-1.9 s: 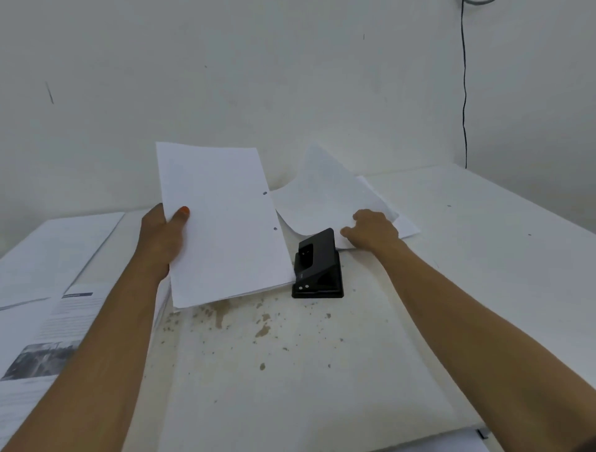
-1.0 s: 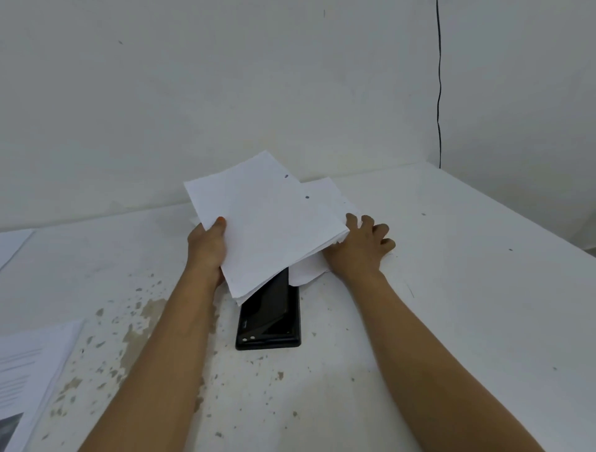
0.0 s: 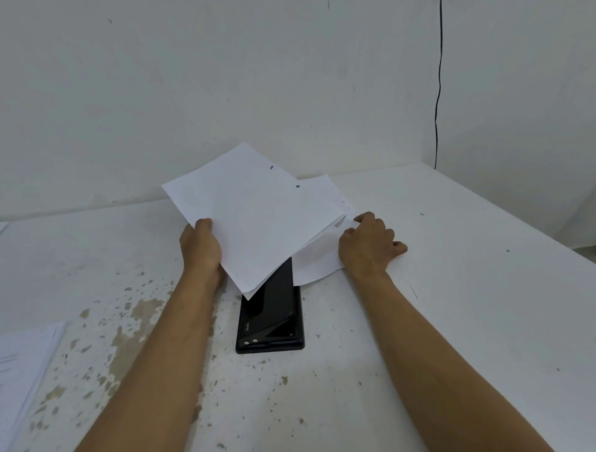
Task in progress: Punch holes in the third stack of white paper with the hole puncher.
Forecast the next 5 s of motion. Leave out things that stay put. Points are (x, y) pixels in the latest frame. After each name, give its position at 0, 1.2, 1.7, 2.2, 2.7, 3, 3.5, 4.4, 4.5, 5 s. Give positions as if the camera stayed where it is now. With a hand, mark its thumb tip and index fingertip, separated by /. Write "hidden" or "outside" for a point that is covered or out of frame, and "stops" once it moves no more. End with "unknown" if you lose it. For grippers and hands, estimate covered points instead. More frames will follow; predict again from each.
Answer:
stack of punched white paper: (253, 214) (292, 215) (296, 218) (305, 225) (304, 224) (307, 222) (305, 221) (301, 221) stops
pile of white paper: (324, 238) (319, 265) (319, 265) hidden hidden hidden hidden hidden hidden hidden
black hole puncher: (270, 310) (270, 310) (270, 310) (270, 310) (270, 310) (270, 310) (270, 310) (271, 318) (272, 324) (271, 325)
left hand: (209, 224)/(216, 223) (244, 227)/(251, 221) (250, 222)/(261, 223) (259, 221)/(264, 222) (264, 225)/(250, 213) (272, 224)/(254, 207) (274, 226)/(249, 206) (266, 245)/(255, 241) (270, 249)/(259, 246) (262, 247)/(257, 252)
right hand: (359, 232)/(361, 222) (374, 203)/(358, 237) (364, 223)/(362, 244) (366, 226)/(362, 233) (371, 227)/(370, 231) (370, 227)/(369, 231) (359, 226)/(373, 229) (339, 226)/(364, 227) (337, 228)/(363, 225) (343, 227)/(361, 224)

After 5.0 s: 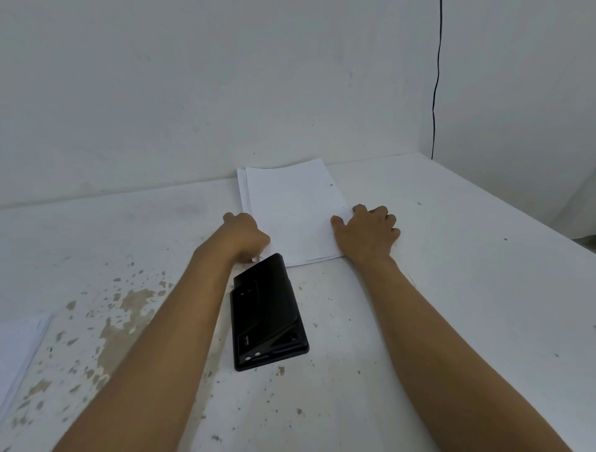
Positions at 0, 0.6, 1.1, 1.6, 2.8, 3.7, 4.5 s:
stack of punched white paper: (296, 212) (300, 211) (297, 212) (295, 212) (271, 122) (295, 201) (302, 212)
left hand: (257, 236)/(253, 241) (248, 180)/(231, 180) (243, 183)/(232, 186) (248, 187)/(233, 187) (231, 145)/(227, 132) (256, 216)/(250, 219) (267, 215)/(253, 206)
right hand: (340, 216)/(358, 214) (324, 181)/(334, 177) (329, 185)/(340, 190) (325, 189)/(334, 186) (314, 129)/(315, 117) (335, 193)/(343, 191) (341, 197)/(345, 198)

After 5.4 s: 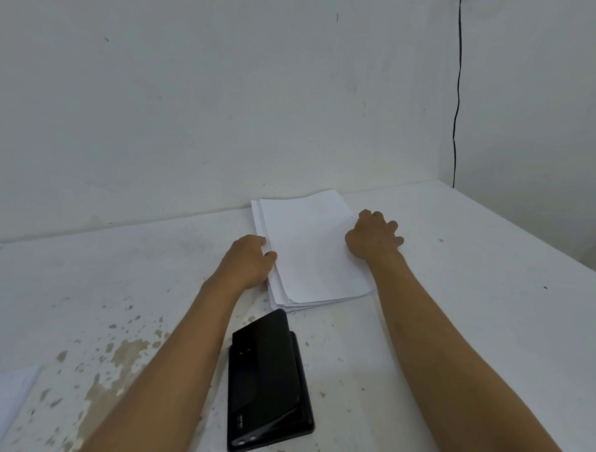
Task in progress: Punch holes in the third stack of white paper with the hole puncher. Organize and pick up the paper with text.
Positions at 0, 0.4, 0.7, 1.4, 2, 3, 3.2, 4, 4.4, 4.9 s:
printed paper with text and photos: (13, 396) (13, 396) (13, 396) (13, 396) outside (6, 374) (77, 307) (128, 195) (107, 199) (109, 199)
left hand: (274, 251)/(261, 235) (254, 250)/(253, 241) (232, 272)/(232, 260) outside outside outside outside (66, 220)/(67, 210) (26, 207)/(30, 190) (14, 198)/(20, 178)
right hand: (359, 231)/(363, 219) (336, 231)/(347, 223) (324, 231)/(330, 229) (83, 381)/(106, 360) outside/(31, 353) (59, 262)/(57, 243) (115, 227)/(122, 223) (163, 201)/(158, 187) (148, 202)/(138, 184) (144, 187)/(141, 173)

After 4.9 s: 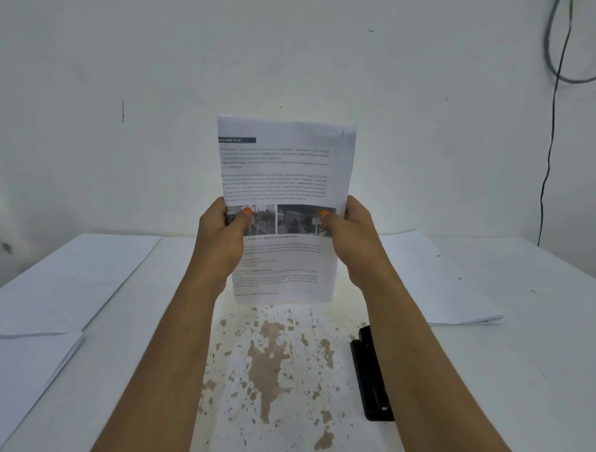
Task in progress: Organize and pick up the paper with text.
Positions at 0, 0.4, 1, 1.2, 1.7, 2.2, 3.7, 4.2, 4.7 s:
printed paper with text and photos: (286, 212) (285, 220) (317, 223) (319, 215) (290, 257) (235, 212) (241, 225) (259, 229) (215, 238)
left hand: (247, 203)/(249, 191) (253, 217)/(259, 208) (253, 242)/(248, 241) (248, 226)/(244, 222) (248, 232)/(246, 234) (211, 238)/(220, 232) (192, 255)/(186, 245) (188, 242)/(188, 255) (193, 244)/(200, 243)
right hand: (323, 206)/(320, 197) (325, 211)/(317, 205) (359, 223)/(356, 215) (355, 227)/(359, 222) (324, 228)/(314, 222) (301, 222)/(310, 242) (303, 272)/(298, 270) (278, 271)/(285, 261) (260, 269)/(276, 260)

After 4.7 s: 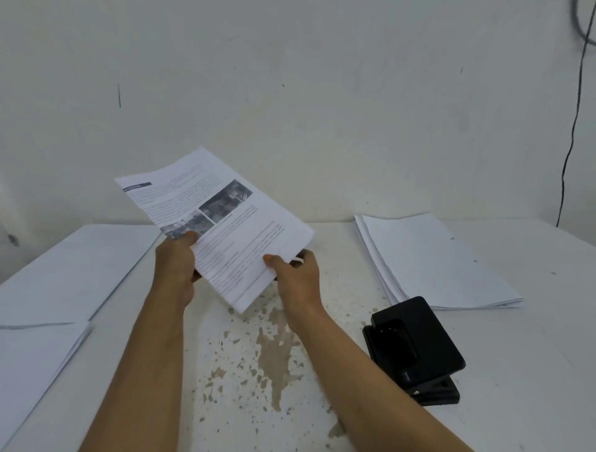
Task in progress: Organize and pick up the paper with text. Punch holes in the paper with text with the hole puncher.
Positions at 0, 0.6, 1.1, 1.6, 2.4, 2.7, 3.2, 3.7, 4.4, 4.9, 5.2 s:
printed paper with text and photos: (219, 224) (258, 265) (270, 257) (286, 273) (289, 319) (291, 313) (303, 308) (304, 320) (318, 325) (329, 342) (328, 350)
left hand: (197, 231)/(204, 230) (227, 239)/(238, 252) (232, 227)/(239, 246) (252, 242)/(263, 251) (239, 296)/(245, 289) (247, 294)/(248, 274) (258, 291)/(255, 270) (262, 298)/(264, 277) (277, 302)/(277, 280) (290, 312)/(287, 289) (293, 322)/(286, 296)
right hand: (267, 255)/(283, 246) (299, 259)/(294, 263) (306, 241)/(307, 243) (319, 243)/(339, 230) (415, 278)/(402, 280) (417, 280)/(403, 286) (412, 284)/(402, 293) (412, 283)/(404, 291) (415, 283)/(404, 291) (418, 284)/(413, 291) (422, 271)/(416, 285)

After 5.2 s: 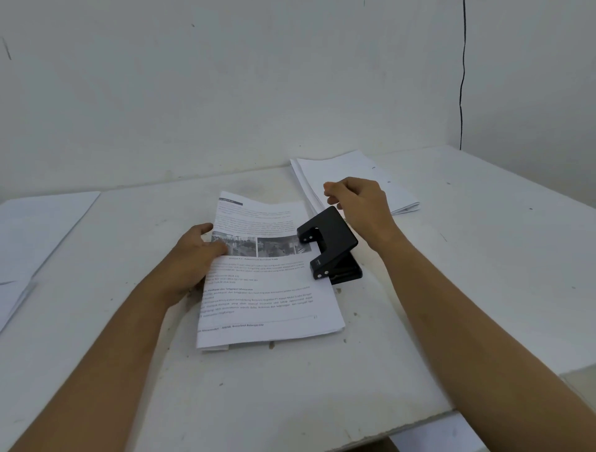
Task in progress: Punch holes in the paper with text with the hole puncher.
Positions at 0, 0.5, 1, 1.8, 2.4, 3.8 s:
printed paper with text and photos: (265, 266) (269, 273) (268, 276) (270, 281) stops
left hand: (229, 245)/(223, 228) (228, 261)/(235, 248) (228, 265)/(238, 247) (229, 271)/(243, 253) (225, 271)/(239, 257) (225, 273)/(240, 259)
right hand: (329, 183)/(327, 197) (327, 191)/(323, 198) (320, 198)/(315, 203) (311, 197)/(309, 204) (321, 203)/(311, 208) (331, 214)/(314, 221)

